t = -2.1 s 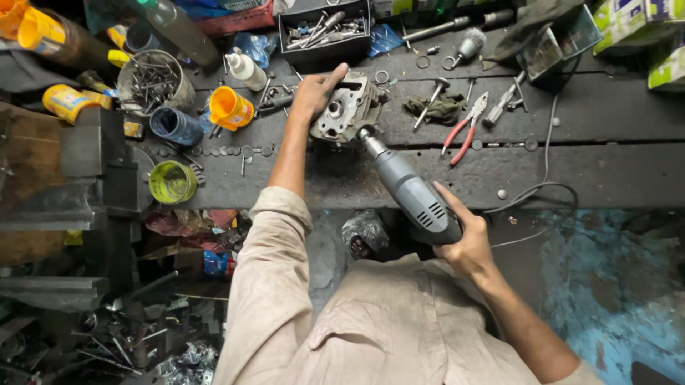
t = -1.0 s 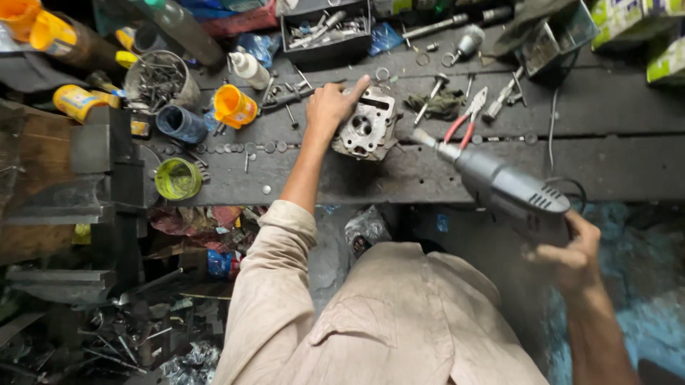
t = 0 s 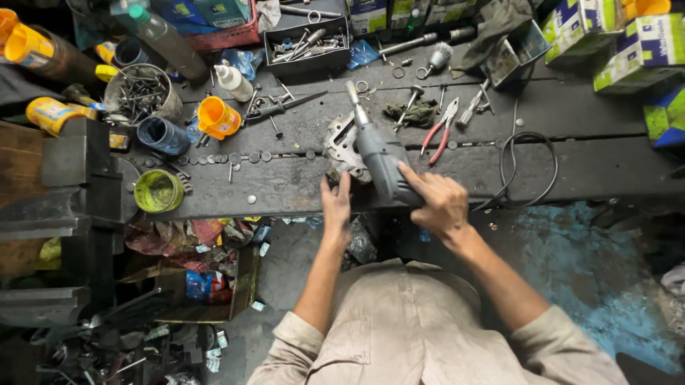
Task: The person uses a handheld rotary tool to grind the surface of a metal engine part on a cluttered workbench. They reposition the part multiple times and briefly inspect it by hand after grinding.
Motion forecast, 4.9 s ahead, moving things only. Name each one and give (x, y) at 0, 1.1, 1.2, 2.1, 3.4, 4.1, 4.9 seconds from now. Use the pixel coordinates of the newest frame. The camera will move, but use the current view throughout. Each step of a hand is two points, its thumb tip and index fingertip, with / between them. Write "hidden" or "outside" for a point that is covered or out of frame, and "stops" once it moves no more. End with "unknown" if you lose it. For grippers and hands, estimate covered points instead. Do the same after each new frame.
gray electric drill with grinding bit: (379, 158) (399, 178) (397, 175) (465, 211) (435, 193) (434, 196) (455, 192)
metal engine cylinder head: (345, 148) (338, 157) (337, 159) (333, 154) (349, 155) (339, 158) (338, 152)
left hand: (344, 175)/(331, 171) (342, 194)/(312, 168) (342, 195)/(312, 170) (279, 162)/(273, 147) (332, 121)/(329, 122) (313, 132)/(325, 129) (318, 131)/(326, 128)
right hand: (420, 202)/(402, 163) (453, 217)/(417, 160) (447, 205)/(412, 155) (494, 278)/(505, 231) (491, 242)/(468, 182) (489, 228)/(455, 183) (500, 221)/(466, 161)

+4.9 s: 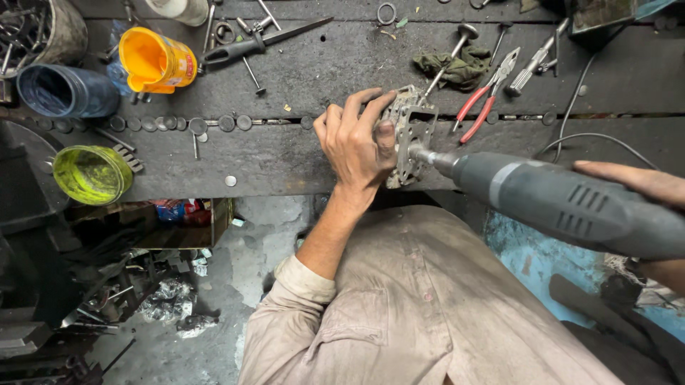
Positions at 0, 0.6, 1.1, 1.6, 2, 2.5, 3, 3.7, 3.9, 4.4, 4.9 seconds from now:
gray electric drill with grinding bit: (551, 201) (535, 176) (630, 203) (489, 244) (437, 251) (432, 243) (476, 239) (397, 281) (407, 281) (438, 237) (485, 289)
metal engine cylinder head: (407, 137) (407, 142) (350, 135) (335, 136) (331, 128) (335, 138) (338, 136) (335, 142) stops
left hand: (391, 116)/(389, 94) (383, 110)/(387, 96) (294, 98)/(308, 85) (322, 79)/(327, 71) (315, 71)/(310, 65) (329, 79)/(324, 76) (330, 72)/(322, 66) (321, 72)/(317, 64) (330, 77)/(322, 75) (333, 77)/(324, 71) (313, 68)/(296, 84)
right hand: (605, 249)/(582, 168) (608, 222)/(545, 143) (586, 274)/(606, 224) (499, 292)/(519, 237) (451, 282)/(464, 236) (439, 279)/(445, 234) (516, 276)/(490, 204) (395, 299)/(424, 268) (413, 304)/(431, 261) (452, 282)/(442, 235) (486, 309)/(495, 260)

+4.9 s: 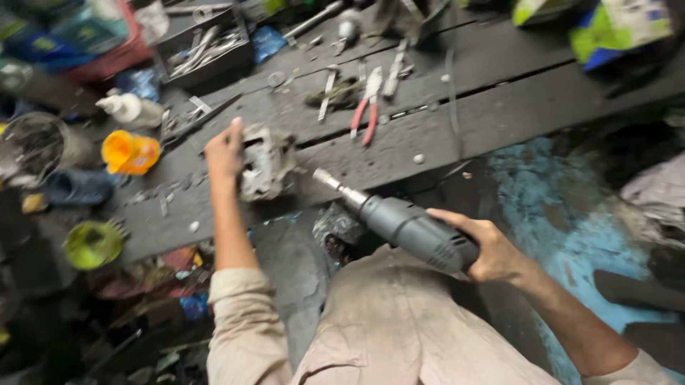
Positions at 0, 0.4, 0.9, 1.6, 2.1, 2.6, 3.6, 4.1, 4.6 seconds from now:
gray electric drill with grinding bit: (412, 230) (513, 98) (510, 83) (498, 82) stops
left hand: (239, 116)/(239, 135) (235, 118)/(234, 132) (236, 117)/(232, 133) (248, 132)/(236, 135) (219, 253)/(232, 257) (326, 362)/(325, 342) (296, 266)/(294, 263) (291, 267)/(287, 257) (305, 294)/(290, 286)
right hand: (449, 267)/(428, 211) (525, 147)/(525, 97) (547, 118)/(517, 80) (515, 102)/(514, 63) (370, 186)/(355, 167) (408, 159)/(410, 146) (365, 146)/(352, 143) (356, 140)/(341, 141) (350, 145)/(331, 150)

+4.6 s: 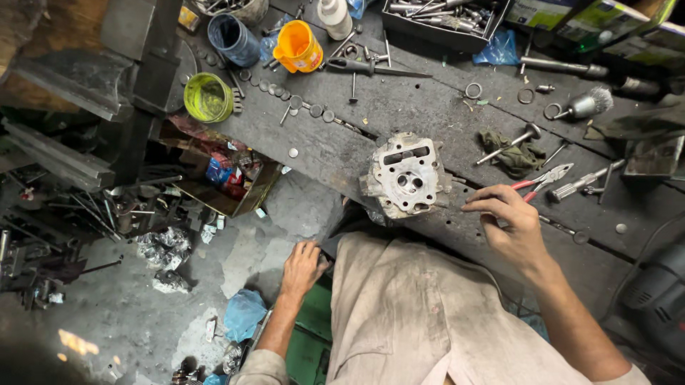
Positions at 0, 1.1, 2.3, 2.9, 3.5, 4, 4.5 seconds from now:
black smartphone: hidden (302, 254) (468, 171) (506, 182) hidden hidden hidden
left hand: (324, 264)/(319, 249) (260, 266)/(253, 260) (428, 169)/(428, 150) (449, 162)/(465, 163) outside outside (294, 359)/outside
right hand: (487, 216)/(469, 207) (418, 222)/(400, 204) (588, 173)/(576, 137) (650, 194)/(633, 144) (461, 193)/(454, 174) (363, 194)/(365, 159) (278, 173)/(275, 138)

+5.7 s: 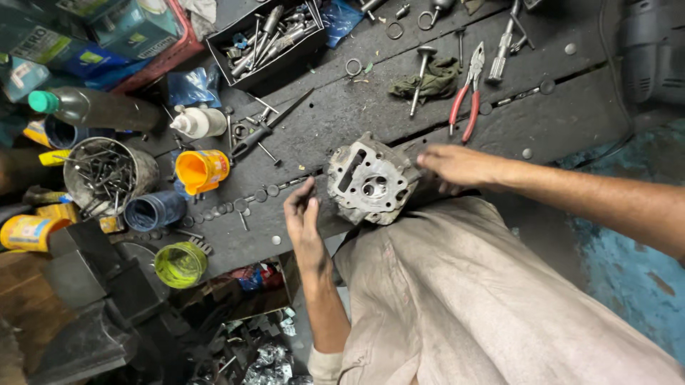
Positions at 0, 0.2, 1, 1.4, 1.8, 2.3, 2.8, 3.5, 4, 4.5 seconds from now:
left hand: (312, 201)/(306, 187) (324, 176)/(318, 162) (347, 200)/(316, 190) (356, 213)/(331, 206) (327, 198)/(298, 187) (333, 216)/(316, 202) (348, 218)/(332, 202) (348, 218)/(332, 202) (348, 219)/(333, 202) (355, 224)/(332, 200)
right hand: (421, 161)/(423, 163) (418, 173)/(420, 173) (422, 160)/(420, 144) (428, 164)/(407, 135) (433, 184)/(421, 172) (418, 175)/(401, 137) (390, 165)/(394, 148) (389, 160)/(392, 144) stops

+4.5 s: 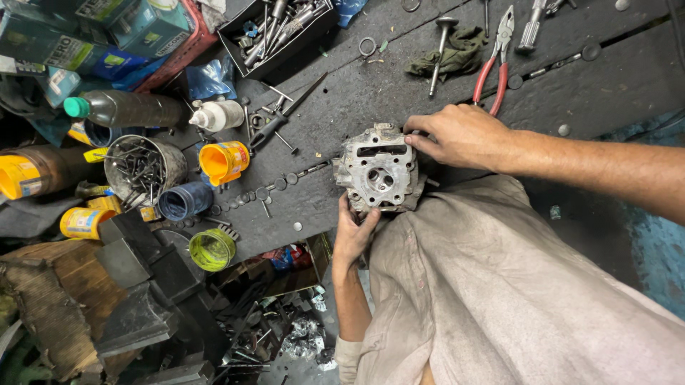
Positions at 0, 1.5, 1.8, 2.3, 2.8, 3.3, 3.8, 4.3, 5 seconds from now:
metal engine cylinder head: (380, 170) (379, 169) (379, 170) (379, 171) (379, 169) (361, 140) (361, 132) stops
thin scraper knife with black handle: (287, 113) (287, 113) (287, 113) (287, 113) (287, 113) (287, 113) (287, 112) (280, 117) (389, 107)
left hand: (377, 210)/(355, 186) (381, 210)/(356, 185) (382, 211)/(356, 185) (382, 212)/(357, 186) (381, 202)/(356, 182) (351, 153)/(327, 140) (277, 131)/(253, 117) (274, 142)/(258, 149) (378, 172)/(312, 144)
right hand: (407, 144)/(409, 129) (411, 143)/(425, 137) (409, 141)/(426, 136) (406, 149)/(418, 138) (413, 141)/(404, 129) (413, 126)/(394, 100) (432, 104)/(427, 74) (425, 117)/(415, 94) (401, 119)/(392, 99)

